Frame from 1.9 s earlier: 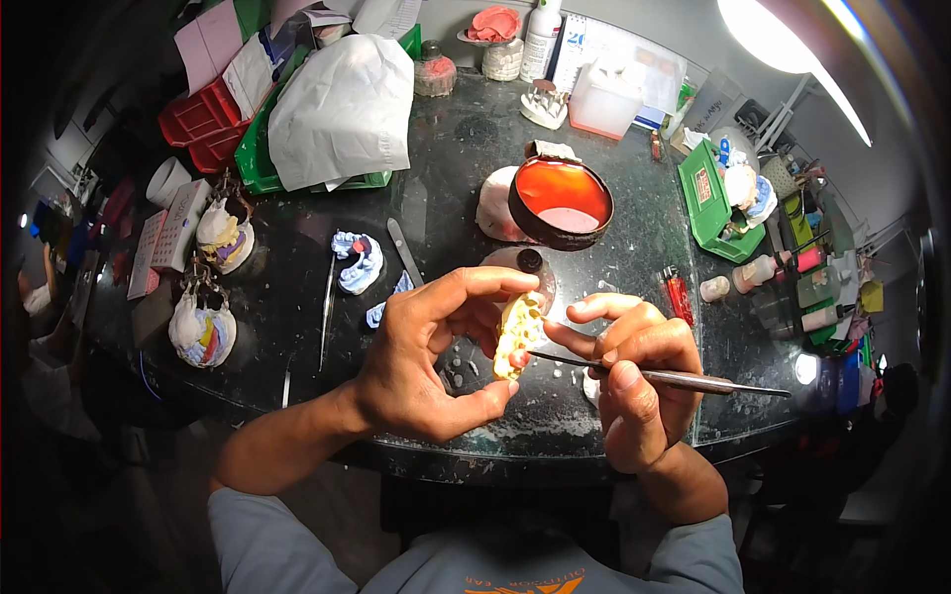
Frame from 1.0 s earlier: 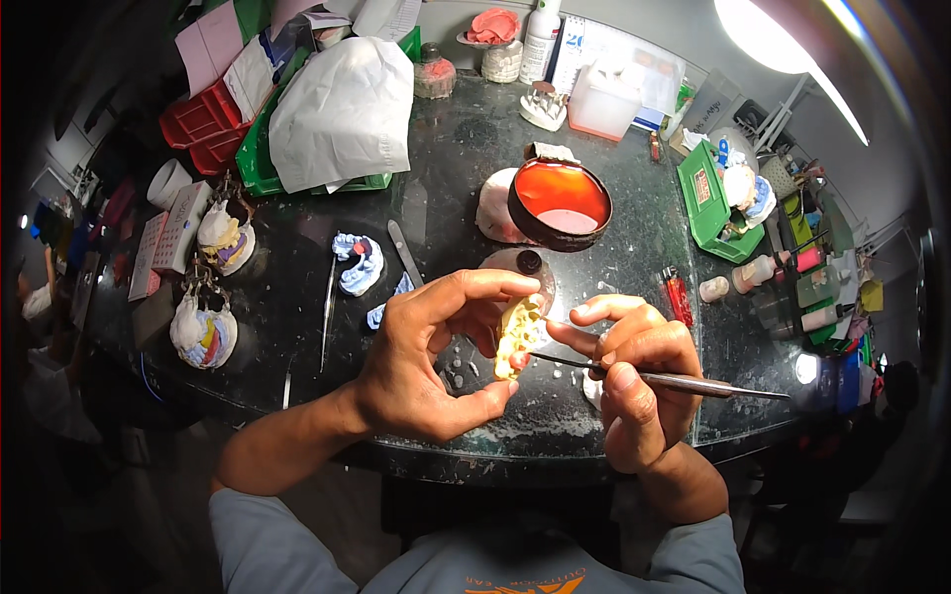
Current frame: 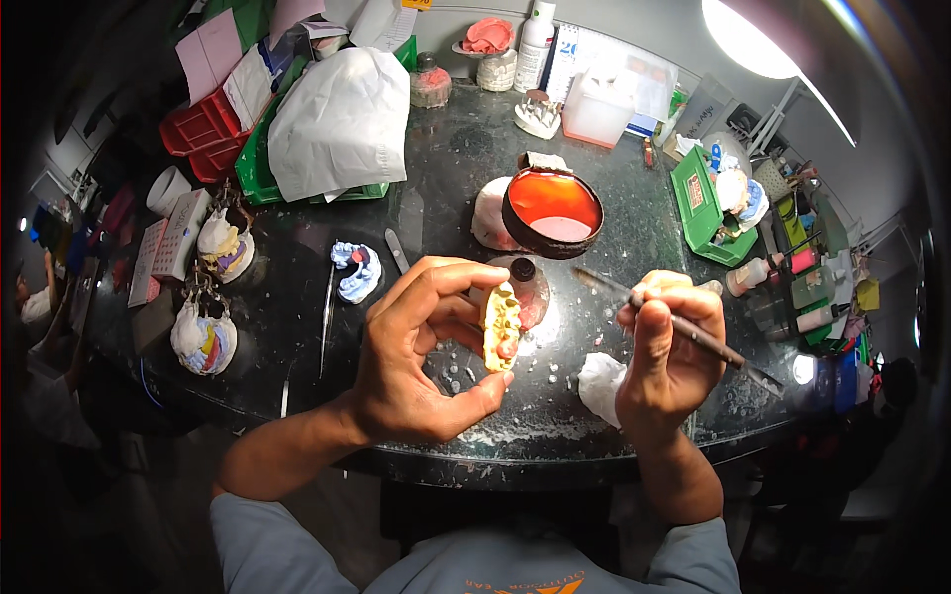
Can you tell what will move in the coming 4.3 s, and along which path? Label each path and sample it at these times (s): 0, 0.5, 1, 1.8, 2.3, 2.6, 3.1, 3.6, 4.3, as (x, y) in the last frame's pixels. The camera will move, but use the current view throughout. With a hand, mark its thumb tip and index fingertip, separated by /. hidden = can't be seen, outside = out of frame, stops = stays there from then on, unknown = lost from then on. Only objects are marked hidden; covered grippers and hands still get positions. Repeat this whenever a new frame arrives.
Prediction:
yellow dental cast with pink wax: (502, 327) (500, 325) (502, 328) (513, 346) stops
metal wax knife with brown handle: (679, 324) (693, 250) (689, 306) (652, 381) (654, 384) stops
left hand: (501, 379)/(501, 275) (498, 367)/(493, 273) (498, 380)/(493, 270) (502, 384)/(528, 290) stops
right hand: (644, 308)/(657, 298) (647, 230)/(649, 230) (681, 289)/(667, 287) (615, 367)/(608, 355) (617, 369)/(610, 357) (616, 370)/(609, 359) (612, 376)/(615, 358) (625, 381)/(622, 362) (618, 385)/(618, 366)

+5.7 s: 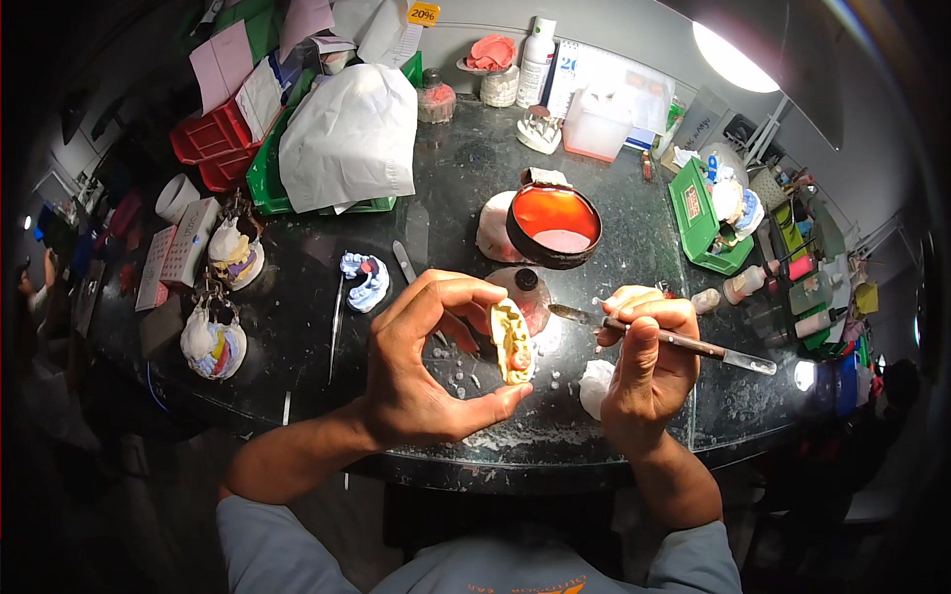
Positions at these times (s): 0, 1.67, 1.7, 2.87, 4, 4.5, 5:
metal wax knife with brown handle: (664, 336) (697, 304) (693, 309) (650, 381) (659, 381) (661, 386) (659, 392)
left hand: (515, 388)/(499, 292) (513, 387)/(505, 290) (513, 388)/(507, 290) (507, 393)/(529, 303) stops
right hand: (634, 323)/(628, 316) (688, 286)/(673, 282) (686, 296)/(669, 291) (604, 364)/(606, 357) (617, 362)/(616, 357) (627, 373)/(630, 357) (616, 378)/(607, 365)

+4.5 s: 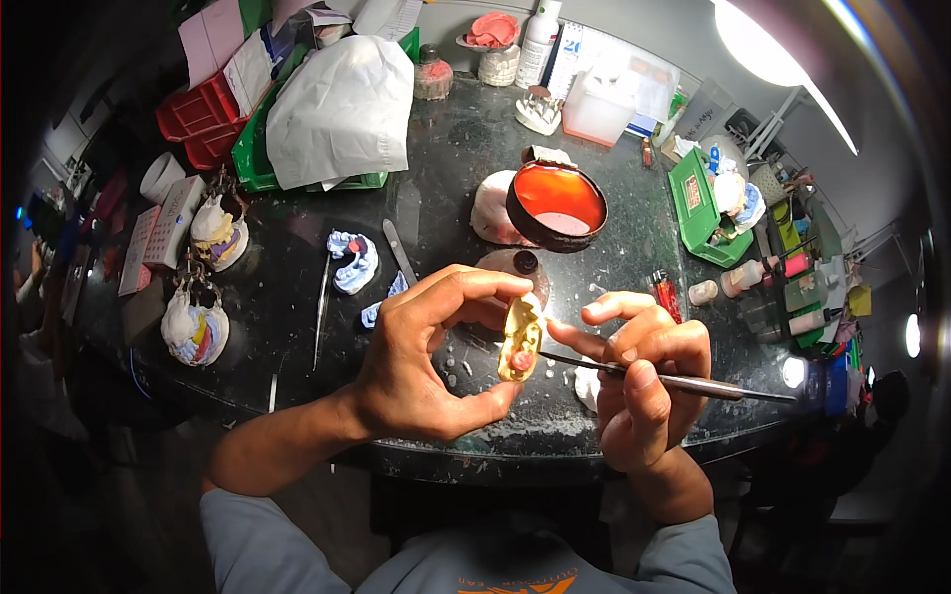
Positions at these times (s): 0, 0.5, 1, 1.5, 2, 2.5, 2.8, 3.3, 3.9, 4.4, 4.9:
metal wax knife with brown handle: (667, 380) (664, 387) (663, 390) (672, 350) (655, 352) (629, 423) (625, 423) (619, 420) (633, 419) (631, 422) hidden
left hand: (511, 383)/(526, 288) (511, 387)/(527, 289) (512, 388)/(528, 288) (500, 392)/(521, 280) (487, 392)/(520, 280) (491, 388)/(520, 279) (490, 388)/(520, 278) (496, 392)/(524, 283) stops
right hand: (633, 366)/(635, 348) (620, 370)/(611, 357) (617, 373)/(608, 359) (641, 333)/(642, 319) (616, 340)/(633, 317) (575, 402)/(595, 390) (567, 404)/(588, 389) (581, 407)/(593, 394) (593, 403)/(600, 395) (585, 405)/(596, 396) unknown

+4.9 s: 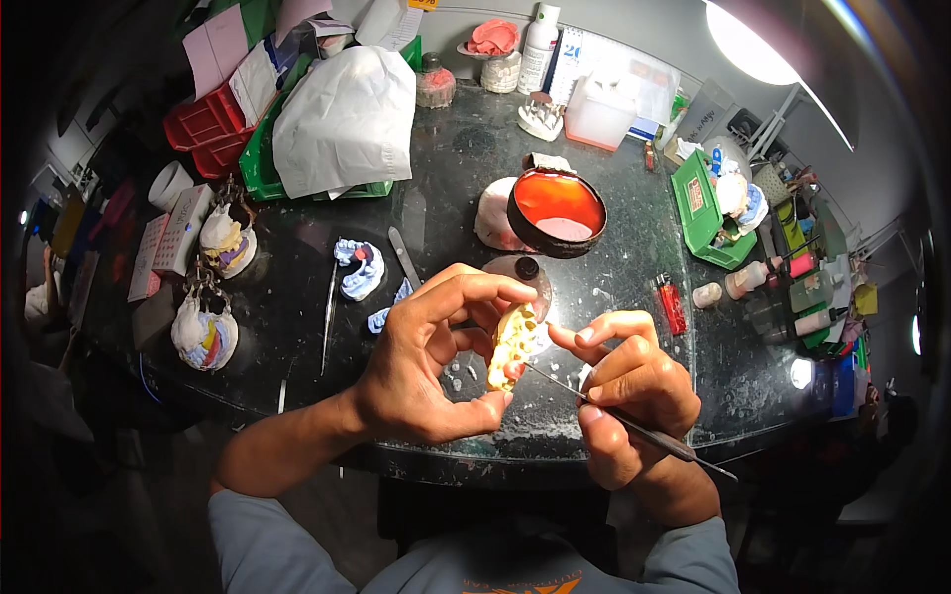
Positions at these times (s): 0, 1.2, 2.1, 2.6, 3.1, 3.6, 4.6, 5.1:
yellow dental cast with pink wax: (511, 347) (497, 325) (499, 327) (500, 328) (501, 330) (501, 331) (514, 331) (514, 342)
metal wax knife with brown handle: hidden (615, 407) (613, 408) (614, 409) (611, 410) (602, 422) (635, 383) (635, 384)
left hand: (503, 394)/(531, 295) (496, 377)/(499, 271) (491, 378)/(507, 275) (493, 374)/(509, 274) (492, 374)/(514, 277) (491, 377)/(516, 279) (489, 387)/(518, 278) (487, 390)/(524, 285)

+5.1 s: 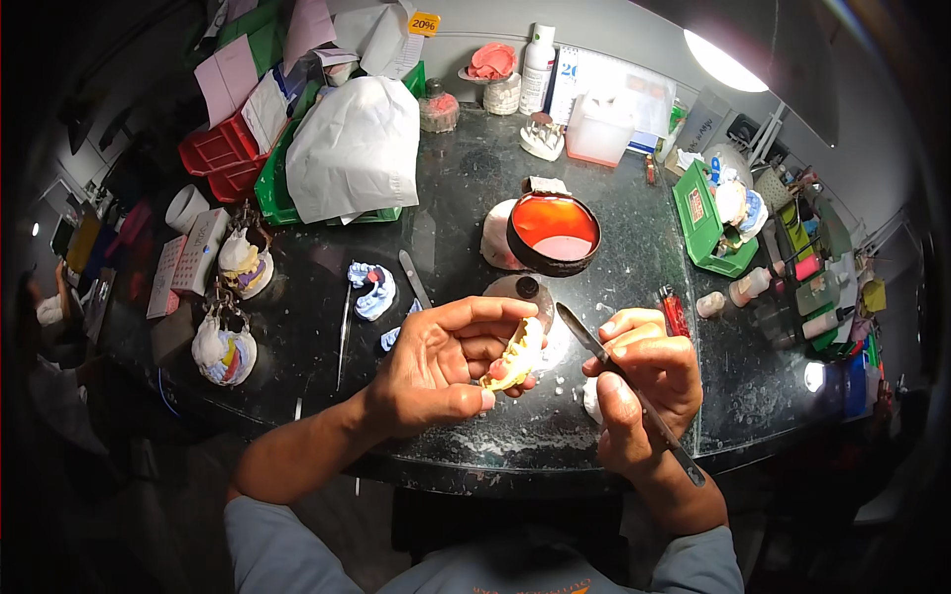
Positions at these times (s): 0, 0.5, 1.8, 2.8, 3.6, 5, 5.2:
yellow dental cast with pink wax: (517, 356) (518, 366) (530, 370) (519, 367) stops
metal wax knife with brown handle: (632, 394) (627, 357) (612, 443) (607, 430) (609, 440) (628, 423) (620, 425)
left hand: (492, 401)/(526, 303) (486, 406)/(534, 320) (503, 422)/(539, 324) (493, 415)/(534, 325) (498, 413)/(533, 320) (502, 413)/(529, 309) (502, 416)/(529, 311)
right hand: (602, 380)/(618, 354) (590, 329)/(598, 323) (572, 430)/(598, 410) (563, 419)/(577, 408) (563, 427)/(570, 411) (585, 410)/(608, 391) (590, 406)/(603, 401)

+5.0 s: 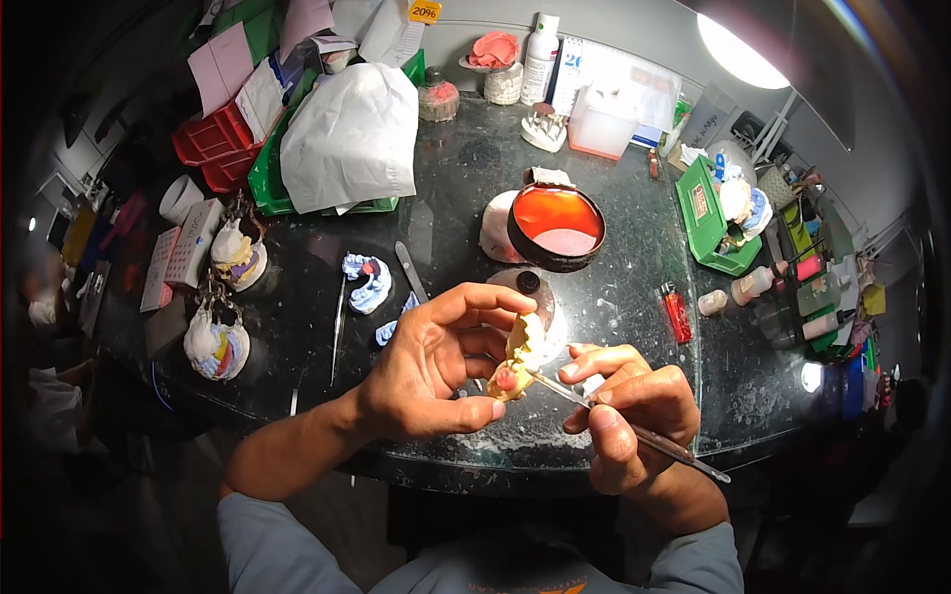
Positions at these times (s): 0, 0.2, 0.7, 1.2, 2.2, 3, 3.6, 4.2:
yellow dental cast with pink wax: (519, 358) (521, 361) (523, 361) (525, 360) (478, 314) (515, 357) (515, 357) (502, 348)
metal wax knife with brown handle: (630, 426) (621, 428) (620, 433) (622, 439) (614, 354) (609, 439) (597, 447) (639, 411)
left hand: (499, 413)/(528, 305) (499, 416)/(529, 307) (500, 417)/(529, 308) (502, 416)/(530, 307) (469, 369)/(466, 248) (498, 407)/(522, 300) (492, 410)/(516, 304) (504, 402)/(507, 299)
right hand: (585, 412)/(609, 393) (591, 407)/(604, 402) (576, 409)/(589, 407) (582, 419)/(592, 411) (576, 339)/(584, 314) (576, 427)/(590, 407) (561, 434)/(567, 424) (598, 393)/(608, 377)

